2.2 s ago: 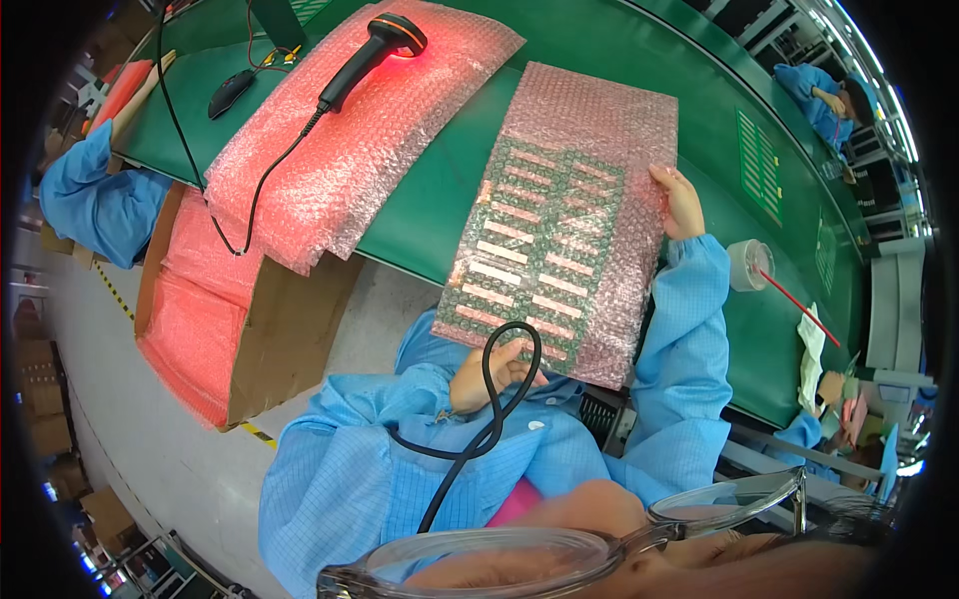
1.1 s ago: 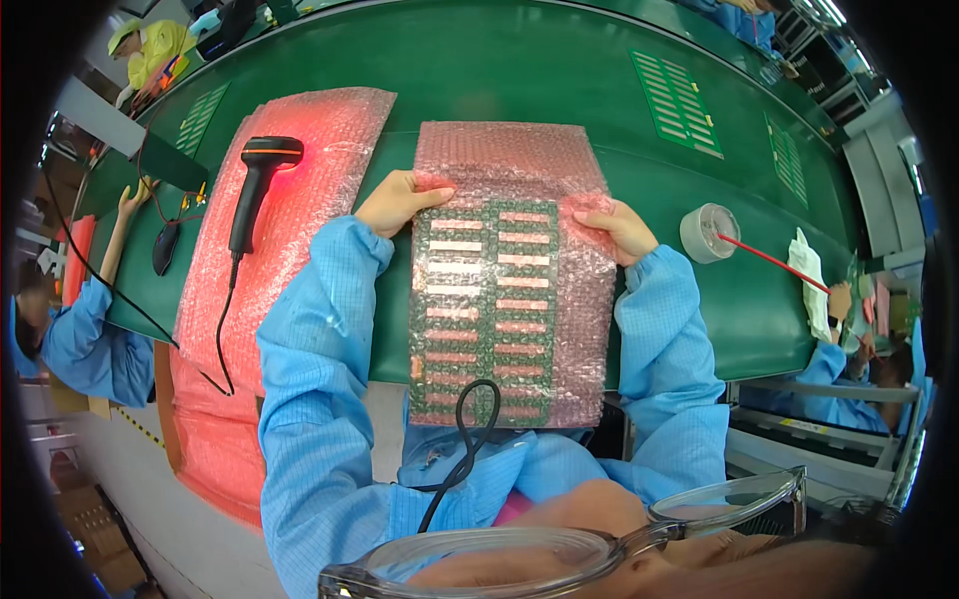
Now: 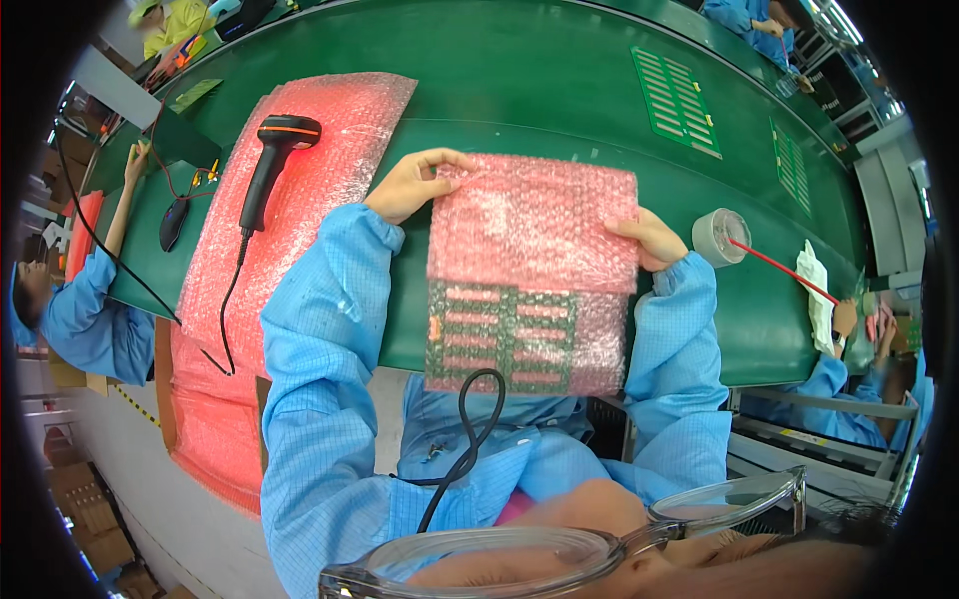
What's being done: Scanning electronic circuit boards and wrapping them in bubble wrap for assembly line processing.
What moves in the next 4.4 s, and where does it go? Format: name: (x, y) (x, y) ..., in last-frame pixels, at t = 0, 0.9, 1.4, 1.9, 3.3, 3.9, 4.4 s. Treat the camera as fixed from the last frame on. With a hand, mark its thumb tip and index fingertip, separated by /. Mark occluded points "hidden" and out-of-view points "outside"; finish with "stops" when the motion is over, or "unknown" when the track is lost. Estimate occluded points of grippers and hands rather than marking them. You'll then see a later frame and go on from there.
black and orange barcode scanner: (271, 162) (271, 162) (250, 154) outside (184, 175) (252, 173) (247, 176)
circuit board in pink bubble bag: (530, 274) (531, 241) (524, 246) stops
green slotted circuit board: (676, 100) (676, 100) (676, 100) (676, 100) (676, 100) (676, 100) (589, 65)
pink bubble wrap bag: hidden hidden (363, 231) (363, 231) (303, 220) (401, 207) (425, 169)
left hand: (460, 184)/(471, 172) (465, 317)/(467, 274) (243, 188)/(222, 182) outside (174, 215)/(156, 193) (252, 217)/(228, 201) (454, 244)/(447, 200)
right hand: (609, 222)/(591, 203) (553, 258)/(534, 217) (552, 253)/(535, 230) (548, 249)/(532, 232) (395, 111)/(400, 119) (581, 94)/(596, 101) (619, 96)/(639, 108)

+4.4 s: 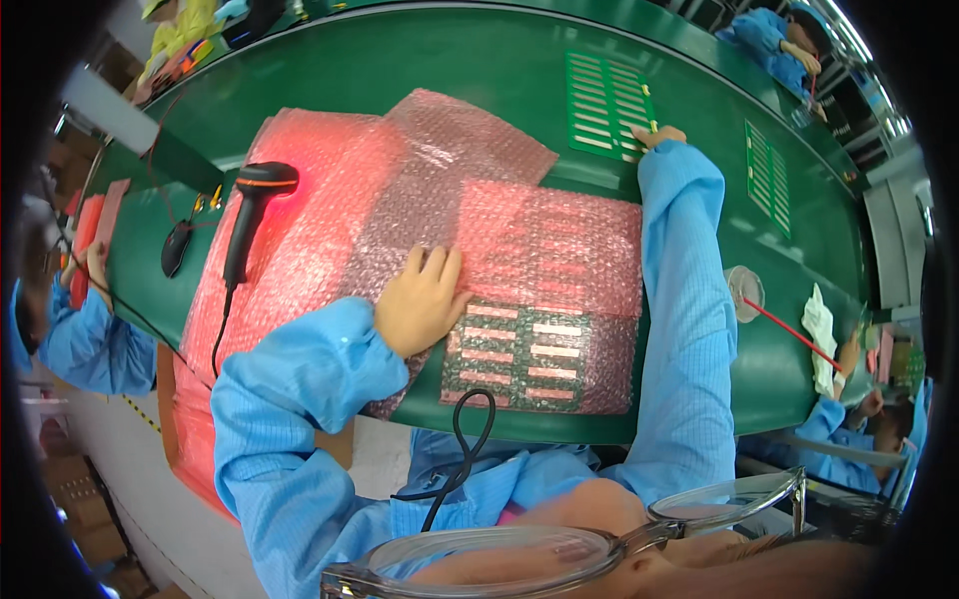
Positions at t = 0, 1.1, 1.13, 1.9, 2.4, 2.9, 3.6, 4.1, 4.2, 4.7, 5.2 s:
green slotted circuit board: (611, 106) (665, 280) (659, 305) (606, 308) (517, 349) (466, 350) (460, 370) (458, 364) (458, 365) (462, 356) (471, 381)
pink bubble wrap bag: (435, 210) (495, 266) (493, 266) (501, 278) (533, 310) (498, 316) (500, 336) (496, 329) (497, 330) (501, 329) (504, 361)
left hand: (465, 297)/(459, 252) (521, 233)/(505, 227) (521, 225)/(506, 222) (573, 259)/(557, 252) (615, 281)/(601, 263) (398, 288)/(390, 269) (390, 240)/(400, 221) (398, 247)/(402, 216) (396, 250)/(404, 220) (391, 308)/(410, 295) (425, 339)/(417, 303)
right hand: (635, 131)/(654, 142) (720, 323)/(719, 281) (714, 339)/(713, 296) (651, 282)/(639, 252) (558, 340)/(570, 272) (515, 399)/(506, 359) (533, 407)/(520, 374) (586, 261)/(577, 246) (580, 254)/(572, 239) (595, 286)/(584, 265) (606, 278)/(585, 251)

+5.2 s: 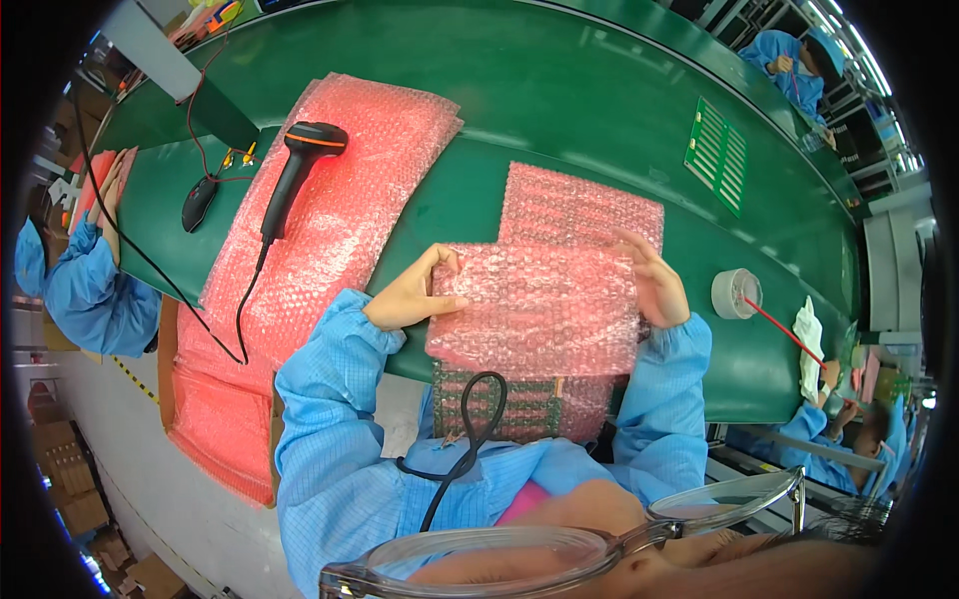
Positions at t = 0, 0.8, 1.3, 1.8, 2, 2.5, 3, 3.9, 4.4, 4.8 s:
green slotted circuit board: (505, 347) (500, 374) (507, 380) (575, 256) (566, 261) (550, 275) stops
pink bubble wrap bag: (532, 332) (523, 360) (540, 362) (598, 256) (588, 260) (573, 276) stops
left hand: (463, 306)/(459, 272) (457, 395)/(419, 313) (438, 420)/(443, 369) (508, 241)/(515, 236) (507, 247)/(508, 245) (503, 261)/(503, 253) (501, 264)/(505, 258) (574, 226)/(569, 181) (593, 247)/(587, 209) (476, 584)/outside
right hand: (632, 266)/(616, 240) (586, 377)/(591, 325) (620, 414)/(621, 389) (692, 273)/(690, 264) (674, 267)/(673, 260) (659, 280)/(659, 271) (655, 284)/(655, 276) (611, 231)/(609, 198) (647, 216)/(650, 193) (650, 216)/(654, 196)

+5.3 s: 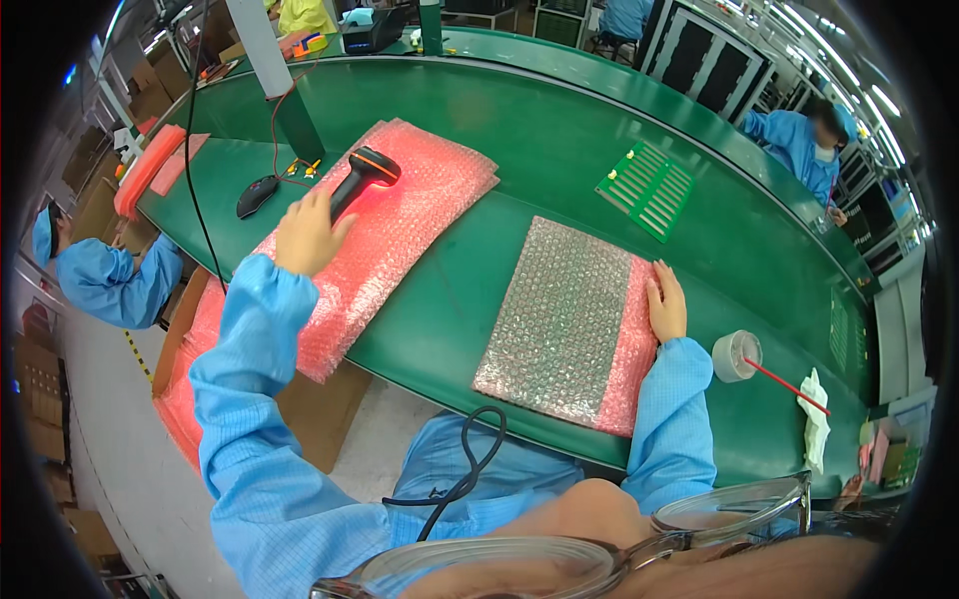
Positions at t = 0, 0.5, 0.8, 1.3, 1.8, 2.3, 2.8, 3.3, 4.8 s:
black and orange barcode scanner: (352, 184) (338, 167) (374, 67) (625, 124) (581, 109) (283, 120) (286, 140) (299, 127) (356, 199)
green slotted circuit board: (644, 190) (644, 190) (644, 190) (644, 190) (644, 190) (644, 190) (644, 190) hidden (591, 137)
pink bubble wrap bag: (375, 240) (375, 240) (375, 240) (375, 240) (370, 240) (366, 241) (362, 242) (442, 240) (527, 346)
left hand: (352, 218)/(332, 198) (305, 200)/(293, 179) (331, 91)/(324, 62) (612, 143)/(596, 129) (557, 119)/(544, 99) (245, 158)/(229, 135) (250, 180)/(234, 158) (271, 171)/(252, 157) (324, 247)/(317, 275)
right hand: (652, 282)/(656, 265) (650, 284)/(655, 268) (647, 282)/(653, 266) (643, 287)/(651, 270) (649, 286)/(658, 270) (474, 173)/(489, 165) (453, 160)/(454, 148) (604, 129)/(617, 132) (555, 167)/(557, 169)

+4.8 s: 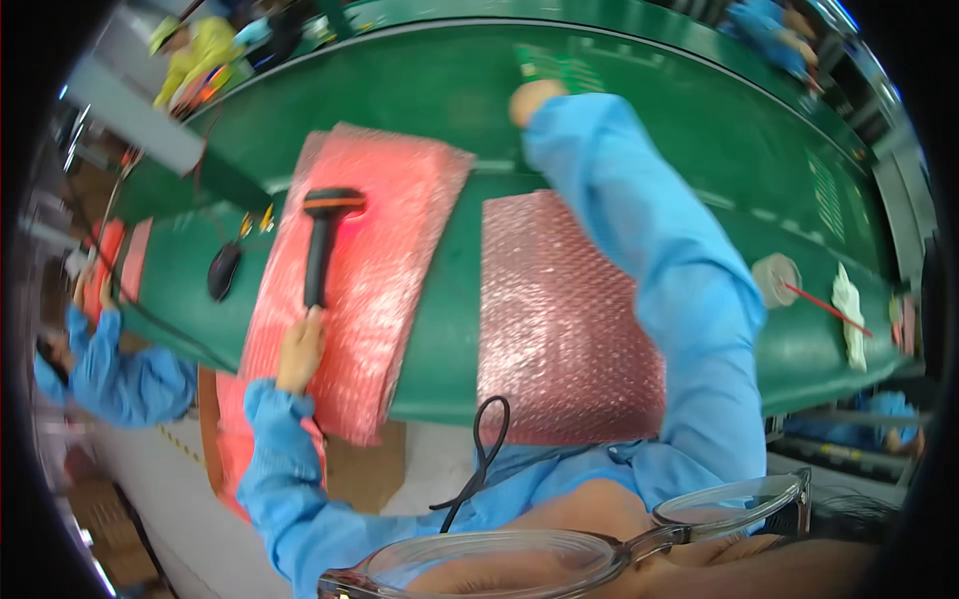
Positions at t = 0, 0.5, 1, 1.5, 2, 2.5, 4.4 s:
green slotted circuit board: (557, 72) (540, 58) (539, 223) (718, 192) (689, 203) (693, 207) (569, 291)
pink bubble wrap bag: (566, 317) (566, 317) (566, 317) (565, 293) (453, 285) (582, 218) (605, 278)
left hand: (314, 309)/(321, 341) (337, 288)/(344, 265) (522, 275)/(526, 235) (665, 325)/(645, 308) (475, 219)/(478, 188) (601, 248)/(608, 240) (690, 316)/(702, 244)
right hand: (528, 117)/(531, 118) (559, 126)/(581, 124) (700, 222)/(704, 186) (763, 235)/(747, 231) (747, 241)/(730, 226) (754, 252)/(738, 234) (657, 307)/(625, 291)

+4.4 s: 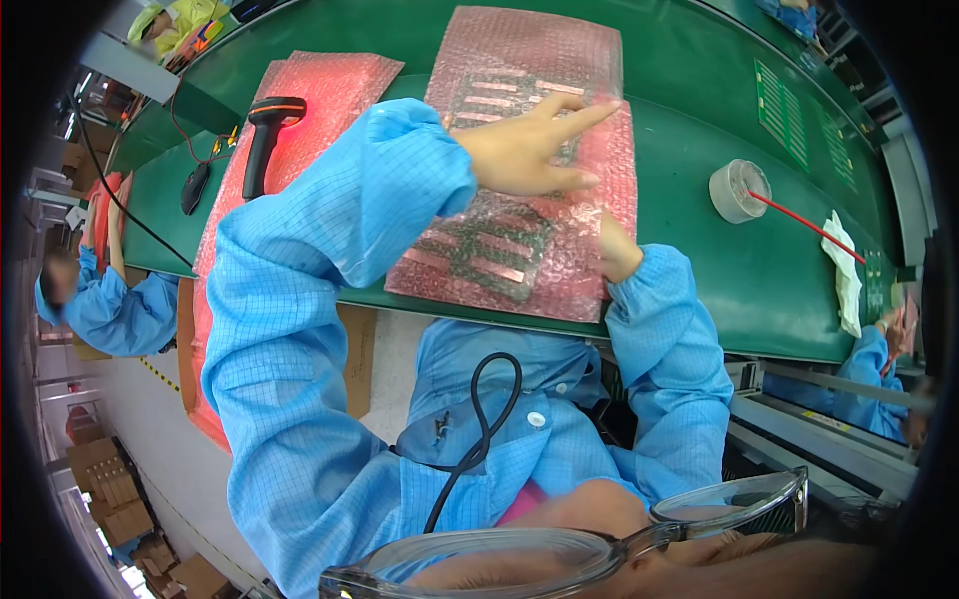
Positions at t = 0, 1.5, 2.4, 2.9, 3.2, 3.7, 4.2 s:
green slotted circuit board: (502, 195) (469, 210) (471, 254) (482, 246) (472, 243) (469, 248) (474, 260)
pink bubble wrap bag: (517, 165) (486, 186) (483, 212) (492, 201) (491, 189) (502, 209) (508, 241)
left hand: (587, 184)/(603, 109) (384, 290)/(396, 266) (425, 337)/(428, 300) (319, 204)/(334, 199) (416, 122)/(433, 127) (419, 159)/(430, 152) (401, 178)/(414, 187)
right hand: (554, 179)/(529, 171) (548, 214)/(535, 202) (563, 112)/(571, 123) (576, 94)/(568, 85) (595, 102)/(581, 97) (583, 147)/(573, 138) (598, 175)/(582, 170)

